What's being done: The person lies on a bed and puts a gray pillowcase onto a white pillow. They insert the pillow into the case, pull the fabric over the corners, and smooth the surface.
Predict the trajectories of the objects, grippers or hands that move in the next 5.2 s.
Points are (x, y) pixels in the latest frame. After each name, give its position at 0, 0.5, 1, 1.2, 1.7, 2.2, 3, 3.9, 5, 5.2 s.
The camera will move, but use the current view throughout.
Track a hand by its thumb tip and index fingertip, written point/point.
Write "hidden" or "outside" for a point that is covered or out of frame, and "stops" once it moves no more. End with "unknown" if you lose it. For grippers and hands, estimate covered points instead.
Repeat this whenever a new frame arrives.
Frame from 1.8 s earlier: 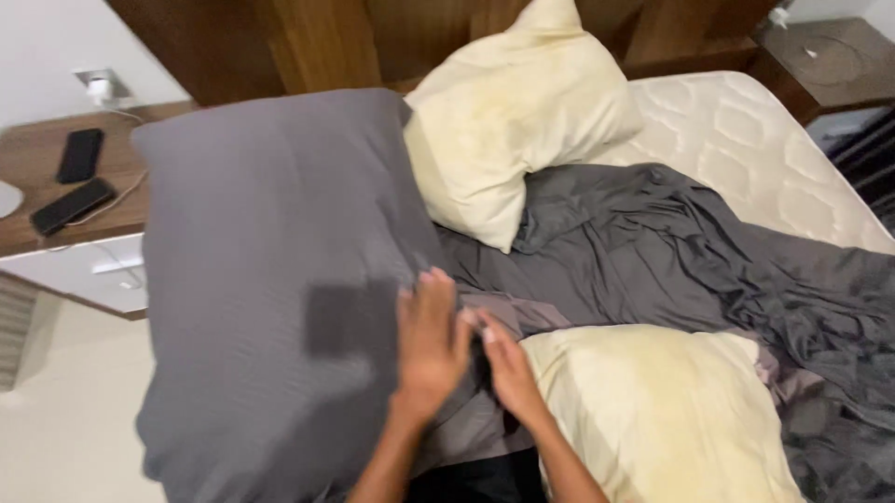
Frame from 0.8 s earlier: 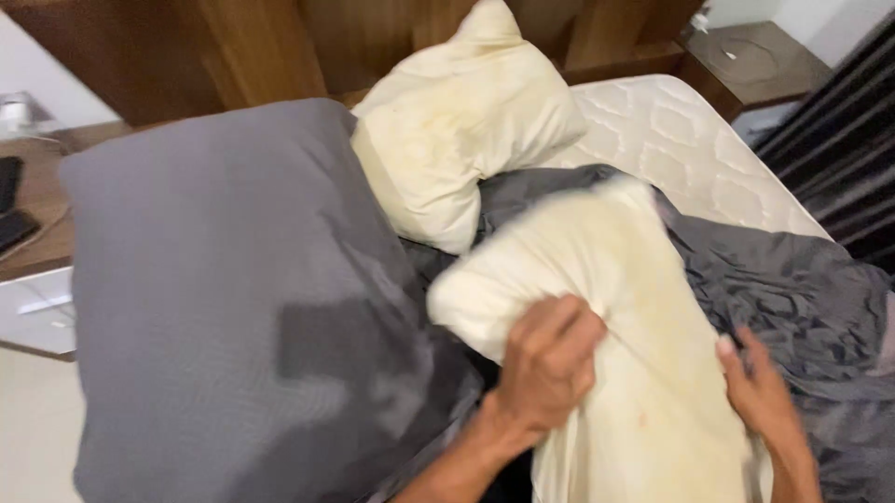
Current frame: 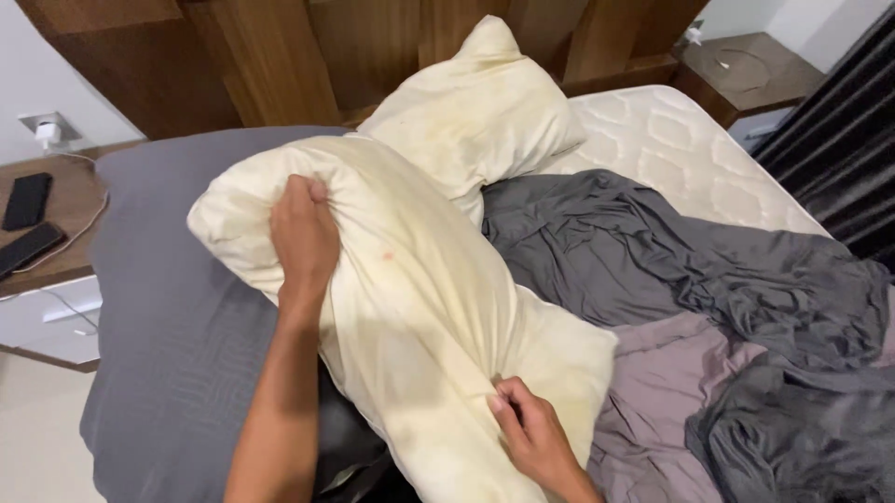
cream pillow with small tag: (427, 321) (499, 425) (523, 430) (515, 409) (515, 452) (483, 446) (489, 401) (500, 385) (508, 391) (508, 391)
dark gray pillowcase: hidden hidden hidden hidden outside outside hidden (724, 265) (542, 397) (535, 420)
left hand: (316, 186)/(315, 195) (452, 207)/(455, 163) (516, 307)/(508, 272) outside/(626, 427) (539, 369)/(544, 374) (623, 502)/(631, 468) (609, 499)/(609, 467) (596, 429)/(579, 373) outside/(434, 454) (388, 458)/(358, 429)
right hand: (493, 400)/(496, 404) (506, 417)/(498, 415) (496, 452)/(490, 442) (662, 449)/(658, 439) (732, 455)/(693, 417) outside/(526, 484) (625, 458)/(640, 436) (831, 307)/(834, 312) (627, 428)/(620, 416) (674, 437)/(640, 413)

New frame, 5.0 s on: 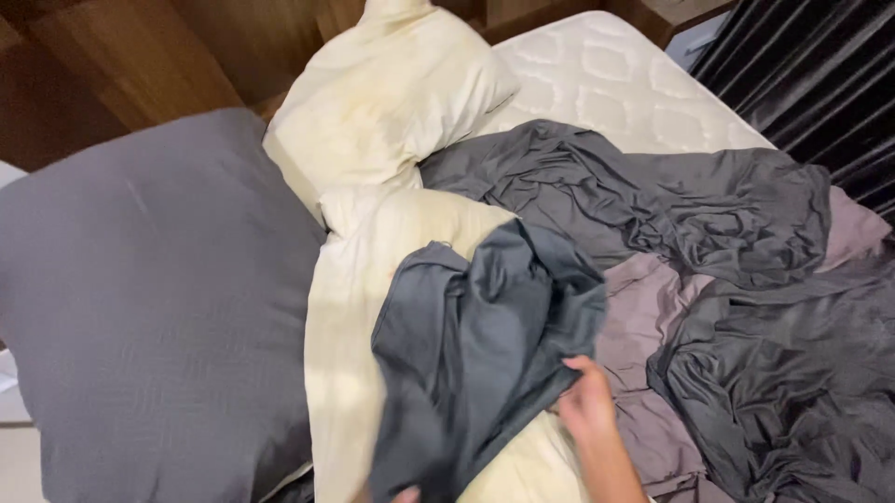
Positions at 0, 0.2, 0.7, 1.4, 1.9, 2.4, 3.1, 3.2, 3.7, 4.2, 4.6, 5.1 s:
dark gray pillowcase: (482, 342) (472, 367) (475, 378) (443, 364) (456, 356) (443, 363) (442, 375) (444, 376) (439, 369) (440, 364) (440, 361) (433, 369)
left hand: (401, 469)/(387, 418) (333, 435)/(302, 414) (417, 333)/(422, 323) (424, 348)/(414, 321) (441, 384)/(440, 368) (447, 411)/(447, 385) (445, 368)/(429, 337) (444, 354)/(432, 329) (327, 302)/(325, 300) (420, 347)/(410, 318) (451, 397)/(444, 390) (415, 391)/(409, 382)
right hand: (567, 354)/(561, 343) (602, 355)/(571, 339) (611, 382)/(597, 358) (584, 362)/(581, 348) (605, 335)/(609, 323) (547, 369)/(544, 364) (537, 380)/(534, 365) (509, 390)/(511, 363) (570, 366)/(567, 361) (487, 399)/(483, 367) (501, 387)/(508, 388) (535, 369)/(540, 357)

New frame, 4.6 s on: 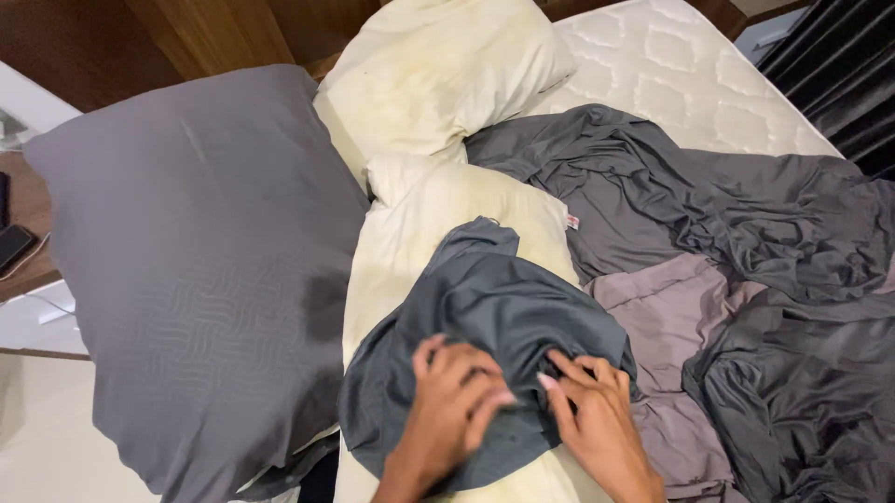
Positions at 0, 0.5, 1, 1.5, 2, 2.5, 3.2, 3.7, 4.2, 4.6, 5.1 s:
dark gray pillowcase: (487, 356) (484, 364) (485, 366) (491, 366) (486, 366) (483, 360) (539, 392) (490, 388) (500, 385) (499, 395) (509, 393)
left hand: (502, 395)/(496, 387) (468, 386)/(463, 376) (512, 362)/(507, 342) (482, 323)/(475, 331) (500, 347)/(494, 364) (517, 397)/(502, 355) (512, 445)/(502, 427) (546, 427)/(540, 408) (443, 362)/(451, 336) (478, 443)/(462, 418) (531, 395)/(524, 364)
right hand: (546, 388)/(552, 389) (589, 374)/(596, 362) (596, 384)/(599, 369) (586, 412)/(579, 393) (529, 381)/(534, 359) (617, 371)/(618, 359) (796, 342)/(794, 347) (597, 413)/(610, 353) (670, 368)/(672, 345) (666, 379)/(673, 379) (664, 372)/(679, 365)

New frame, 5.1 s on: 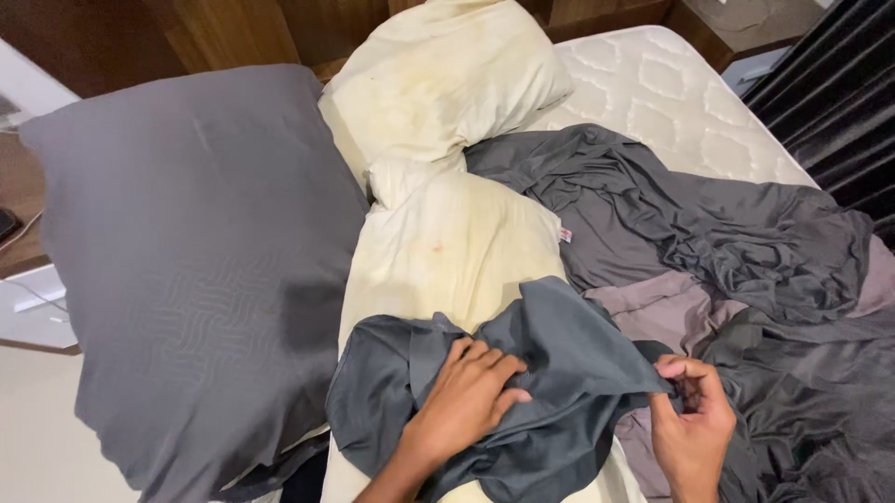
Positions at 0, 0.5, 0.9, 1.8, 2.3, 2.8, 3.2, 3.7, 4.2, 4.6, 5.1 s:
dark gray pillowcase: (503, 394) (490, 366) (523, 282) (454, 310) (447, 305) (448, 311) (443, 307) (443, 310) (434, 318) (427, 316) (445, 293)
left hand: (526, 395)/(519, 365) (412, 224)/(408, 213) (383, 45)/(381, 27) (457, 295)/(459, 286) (514, 331)/(504, 310) (485, 369)/(480, 358) (492, 354)/(481, 339) (459, 335)/(457, 330) (246, 294)/(248, 296) (177, 267)/(182, 269) (268, 285)/(267, 288)
right hand: (651, 378)/(665, 370) (623, 386)/(635, 367) (733, 321)/(739, 332) (560, 330)/(559, 321) (557, 327)/(549, 321) (566, 320)/(557, 325) (550, 325)/(536, 331) (516, 346)/(514, 341) (485, 370)/(493, 326) (532, 358)/(533, 334) (581, 376)/(581, 353)

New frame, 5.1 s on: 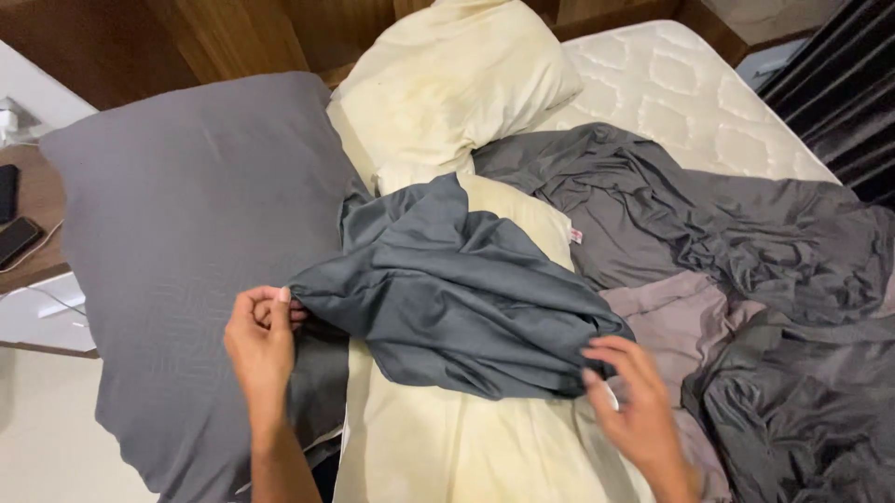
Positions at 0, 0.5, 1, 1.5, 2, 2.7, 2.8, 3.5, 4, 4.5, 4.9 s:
dark gray pillowcase: (454, 296) (451, 293) (454, 298) (456, 295) (458, 298) (454, 301) (461, 299) (458, 305) (517, 307) (544, 324) (518, 221)
left hand: (282, 292)/(281, 295) (510, 348)/(512, 316) (515, 381)/(507, 375) (521, 337)/(517, 334) (485, 315)/(481, 315) (496, 327)/(486, 325) (517, 359)/(500, 339) (427, 382)/(410, 331) (369, 371)/(365, 324) (431, 425)/(458, 398) (374, 74)/(377, 38)
right hand: (594, 378)/(593, 355) (560, 343)/(570, 306) (563, 325)/(573, 295) (556, 332)/(573, 314) (533, 347)/(545, 335) (612, 365)/(630, 364) (628, 367)/(650, 369) (593, 355)/(604, 319) (804, 325)/(806, 322) (889, 319)/(855, 331) (839, 141)/(819, 121)

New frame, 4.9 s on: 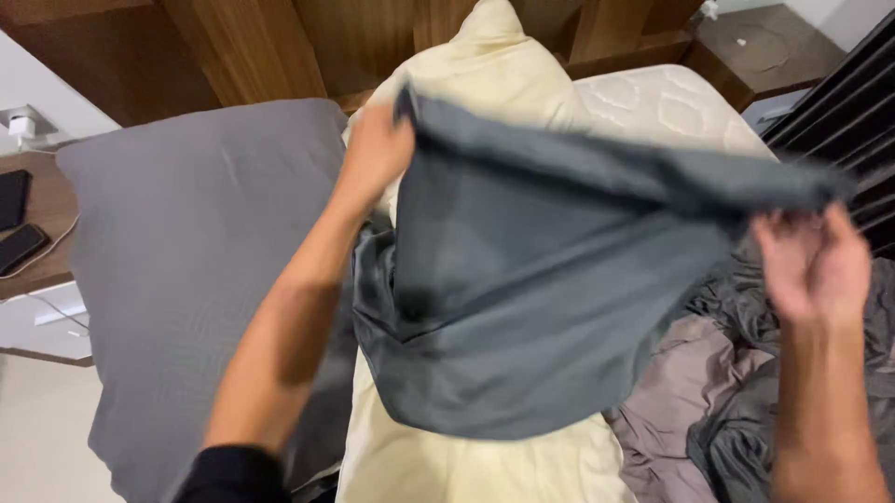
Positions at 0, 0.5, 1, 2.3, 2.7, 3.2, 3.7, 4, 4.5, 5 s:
dark gray pillowcase: (531, 265) (496, 238) (509, 239) (528, 196) (514, 203) (505, 202) (515, 202) (486, 183) (511, 110) (483, 141)
left hand: (404, 118)/(409, 84) (448, 342)/(457, 286) (444, 279)/(448, 254) (389, 178)/(400, 165) (351, 202)/(362, 184) (353, 200)/(359, 182) (410, 200)/(397, 175) (443, 242)/(421, 201) (440, 143)/(428, 108) (411, 165)/(409, 158)
right hand: (847, 214)/(827, 193) (550, 387)/(548, 336) (698, 232)/(697, 228) (706, 227)/(709, 213) (701, 246)/(700, 234) (702, 260)/(689, 241) (659, 267)/(679, 249) (551, 273)/(585, 241) (571, 150)/(601, 128) (571, 199)/(589, 176)

